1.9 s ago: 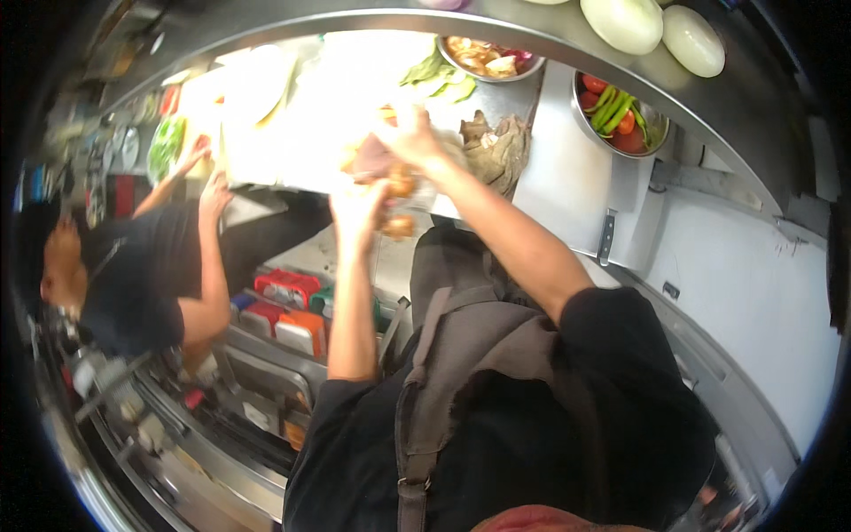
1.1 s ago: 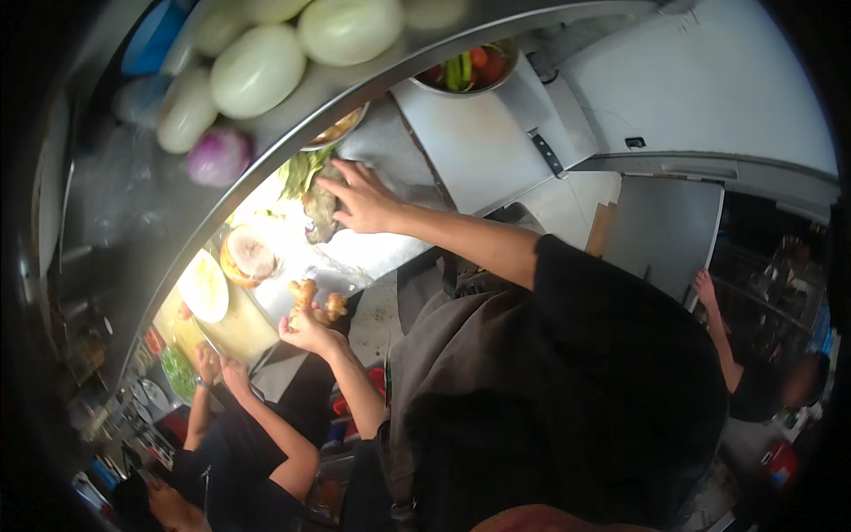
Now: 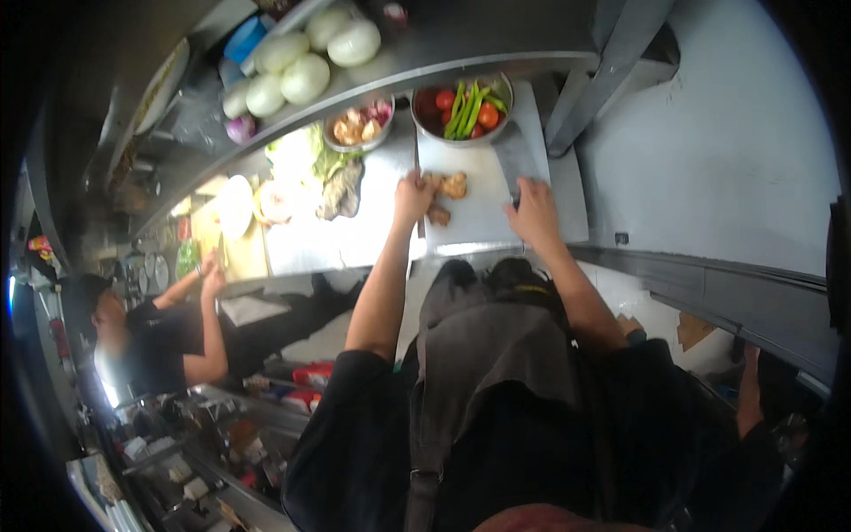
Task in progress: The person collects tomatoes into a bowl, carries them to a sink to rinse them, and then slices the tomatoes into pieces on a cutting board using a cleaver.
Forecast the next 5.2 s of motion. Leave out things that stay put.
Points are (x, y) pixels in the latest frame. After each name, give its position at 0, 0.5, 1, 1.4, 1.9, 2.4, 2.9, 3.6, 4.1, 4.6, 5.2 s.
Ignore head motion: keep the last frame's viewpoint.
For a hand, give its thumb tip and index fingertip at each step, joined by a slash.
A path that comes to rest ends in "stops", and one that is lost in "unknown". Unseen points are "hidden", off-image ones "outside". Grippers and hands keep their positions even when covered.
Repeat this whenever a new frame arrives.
steel bowl of tomatoes: (461, 109) (461, 109) (461, 109) (461, 109) (461, 109) (461, 109) (461, 109) (465, 144) (593, 347) (665, 422) (749, 419)
ginger root: (445, 193) (401, 195) (401, 195) (401, 195) (401, 195) (401, 195) (401, 195) (401, 195) (401, 195) hidden hidden
bunch of green chilies: (465, 110) (465, 110) (465, 110) (483, 99) (464, 98) (421, 175) (430, 176) (451, 192) (469, 206) hidden hidden
single green chili: hidden hidden hidden hidden hidden hidden (499, 142) (505, 178) (508, 211) hidden hidden
left hand: (432, 182)/(418, 174) (409, 157)/(400, 139) (459, 100)/(442, 81) (485, 107)/(455, 93) (463, 93)/(449, 83) (440, 177)/(420, 170) (423, 156)/(409, 143) (424, 164)/(413, 152) (560, 316)/(574, 306) (662, 383)/(668, 383) (780, 416)/(784, 412)
right hand: (504, 209)/(518, 184) (534, 224)/(551, 203) (514, 212)/(525, 192) (523, 214)/(531, 195) (511, 165)/(514, 152) (463, 79)/(461, 66) (490, 137)/(495, 131) (508, 201)/(511, 182) (554, 325)/(576, 313) (655, 399)/(668, 402) (730, 424)/(729, 419)

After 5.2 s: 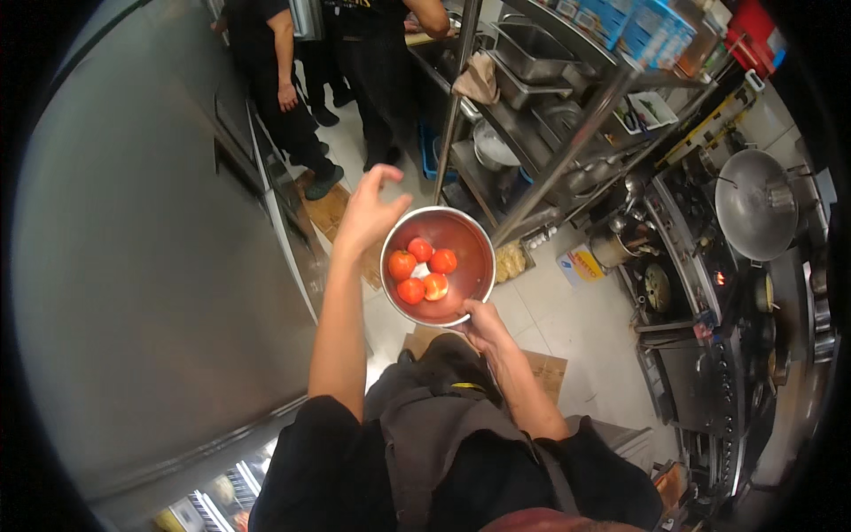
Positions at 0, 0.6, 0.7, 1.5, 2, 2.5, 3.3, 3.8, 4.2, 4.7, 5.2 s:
steel bowl of tomatoes: (437, 266) (386, 57) (391, 13) (507, 42) (492, 50) (483, 42) (484, 38) (487, 43) stops
left hand: (404, 198)/(395, 185) (293, 62)/(295, 64) (297, 56)/(301, 55) (357, 54)/(371, 53) (392, 86)/(396, 88) (468, 34)/(474, 28) (491, 56)/(499, 51) (487, 59)/(498, 58) stops
right hand: (457, 307)/(452, 291) (402, 92)/(396, 87) (402, 49)/(397, 44) (514, 51)/(516, 55) (500, 63)/(503, 65) (492, 55)/(498, 57) (489, 53)/(501, 53) stops

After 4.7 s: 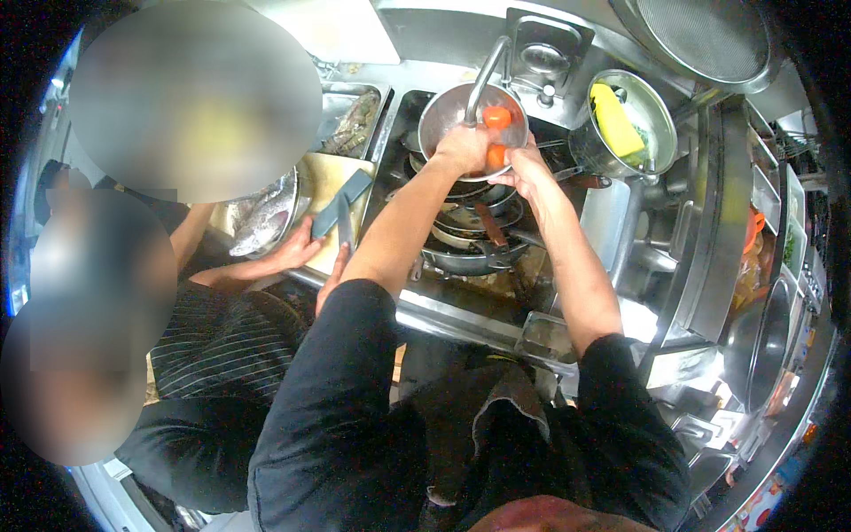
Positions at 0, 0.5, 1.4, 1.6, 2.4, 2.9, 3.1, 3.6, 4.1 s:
steel bowl of tomatoes: (473, 130) (470, 133) (486, 133) (484, 137) (491, 150) (504, 144) (515, 138) (504, 153) (444, 197)
left hand: (482, 149)/(479, 127) (494, 159)/(500, 135) (511, 165)/(505, 118) (512, 171)/(508, 129) (505, 181)/(518, 150) (505, 168)/(502, 139) (510, 168)/(506, 145) (479, 167)/(455, 159) (436, 202)/(414, 202)
right hand: (502, 151)/(511, 126) (499, 155)/(505, 131) (517, 157)/(523, 133) (513, 161)/(517, 138) (521, 176)/(522, 153) (527, 166)/(528, 151) (539, 166)/(542, 143) (541, 174)/(539, 159) (512, 97)/(505, 99)

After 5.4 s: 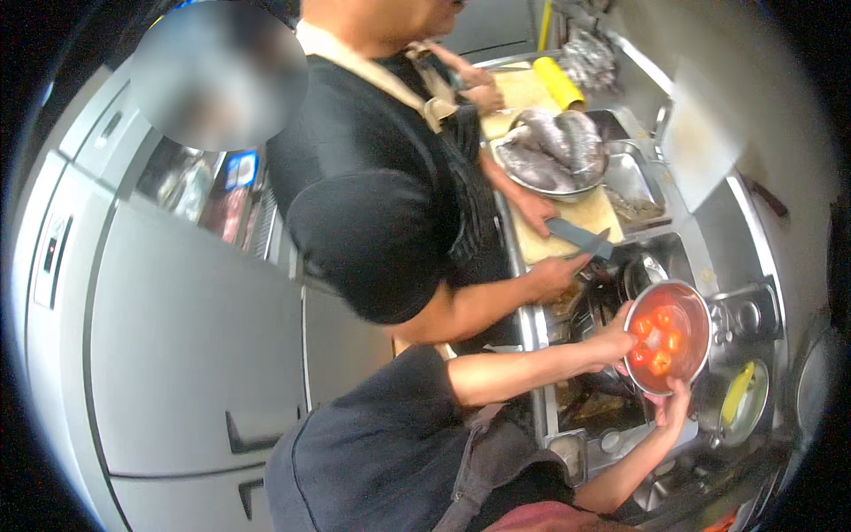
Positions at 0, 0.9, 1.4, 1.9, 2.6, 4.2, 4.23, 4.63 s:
steel bowl of tomatoes: (666, 338) (687, 376) (731, 371) (747, 342) (729, 370) (355, 267) (354, 264) (351, 239)
left hand: (648, 341)/(641, 303) (673, 410)/(705, 372) (732, 407)/(749, 365) (746, 407)/(760, 357) (635, 366)/(651, 335) (336, 291)/(338, 283) (335, 287)/(335, 280) (333, 262)/(327, 258)
right hand: (676, 379)/(675, 366) (687, 409)/(717, 404) (725, 407)/(758, 383) (743, 417)/(781, 388) (708, 418)/(727, 418) (171, 183)/(171, 168) (171, 184)/(172, 168) (180, 154)/(173, 152)

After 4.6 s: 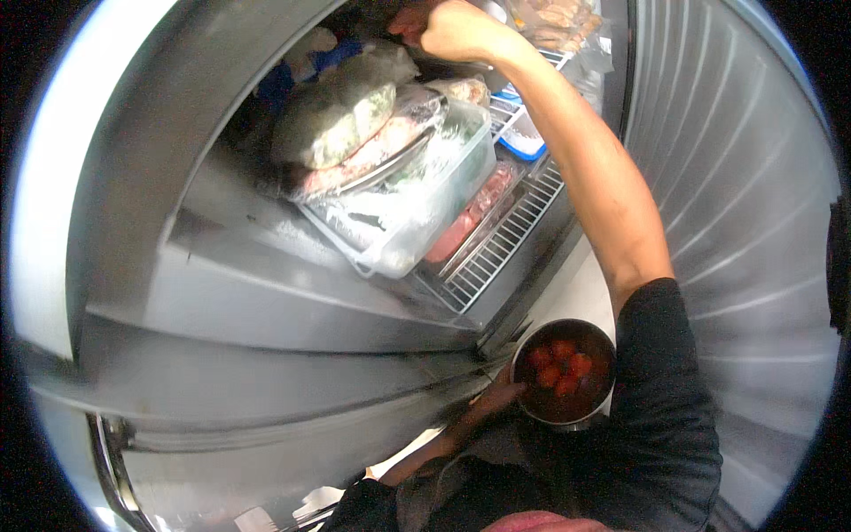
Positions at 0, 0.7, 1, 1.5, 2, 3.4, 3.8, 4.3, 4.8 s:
steel bowl of tomatoes: (564, 371) (564, 354) (534, 363) (537, 383) (504, 434) (498, 422) (502, 418) (543, 383) (551, 384)
steel freezer door: (738, 226) (738, 226) (738, 226) (700, 477) outside outside hidden outside hidden
left hand: (526, 385)/(521, 356) (529, 377)/(524, 350) (519, 384)/(520, 357) (505, 396)/(513, 375) (474, 434)/(487, 417) (466, 432)/(481, 414) (478, 428)/(492, 418) (527, 413)/(541, 404) (550, 392)/(559, 391)
right hand: (384, 61)/(367, 42) (385, 82)/(383, 69) (433, 195)/(438, 125) unknown

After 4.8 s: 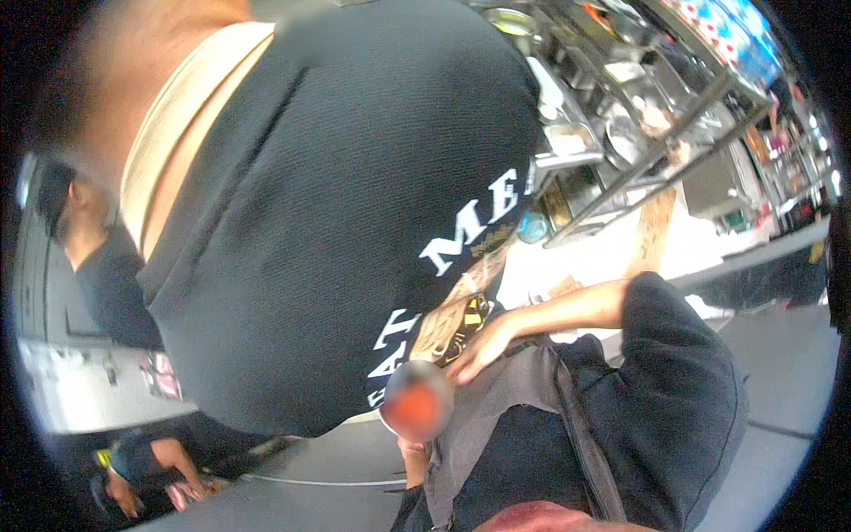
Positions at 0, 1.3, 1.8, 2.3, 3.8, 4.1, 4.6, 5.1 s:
steel bowl of tomatoes: (415, 403) (545, 253) (578, 218) (602, 234) (713, 180) (710, 176) (721, 180) (724, 203)
red tomato: hidden hidden hidden (614, 223) (754, 181) (738, 168) hidden hidden
left hand: (419, 399)/(415, 389) (536, 279)/(531, 273) (559, 230)/(557, 222) (580, 235)/(580, 229) (705, 182)/(701, 178) (706, 178)/(699, 174) (722, 191)/(712, 184) (725, 212)/(715, 210)
right hand: (463, 384)/(449, 384) (565, 233)/(550, 226) (565, 236)/(559, 210) (608, 233)/(611, 223) (753, 182)/(750, 178) (739, 172)/(739, 166) (758, 289)/(759, 288) (764, 327)/(764, 331)

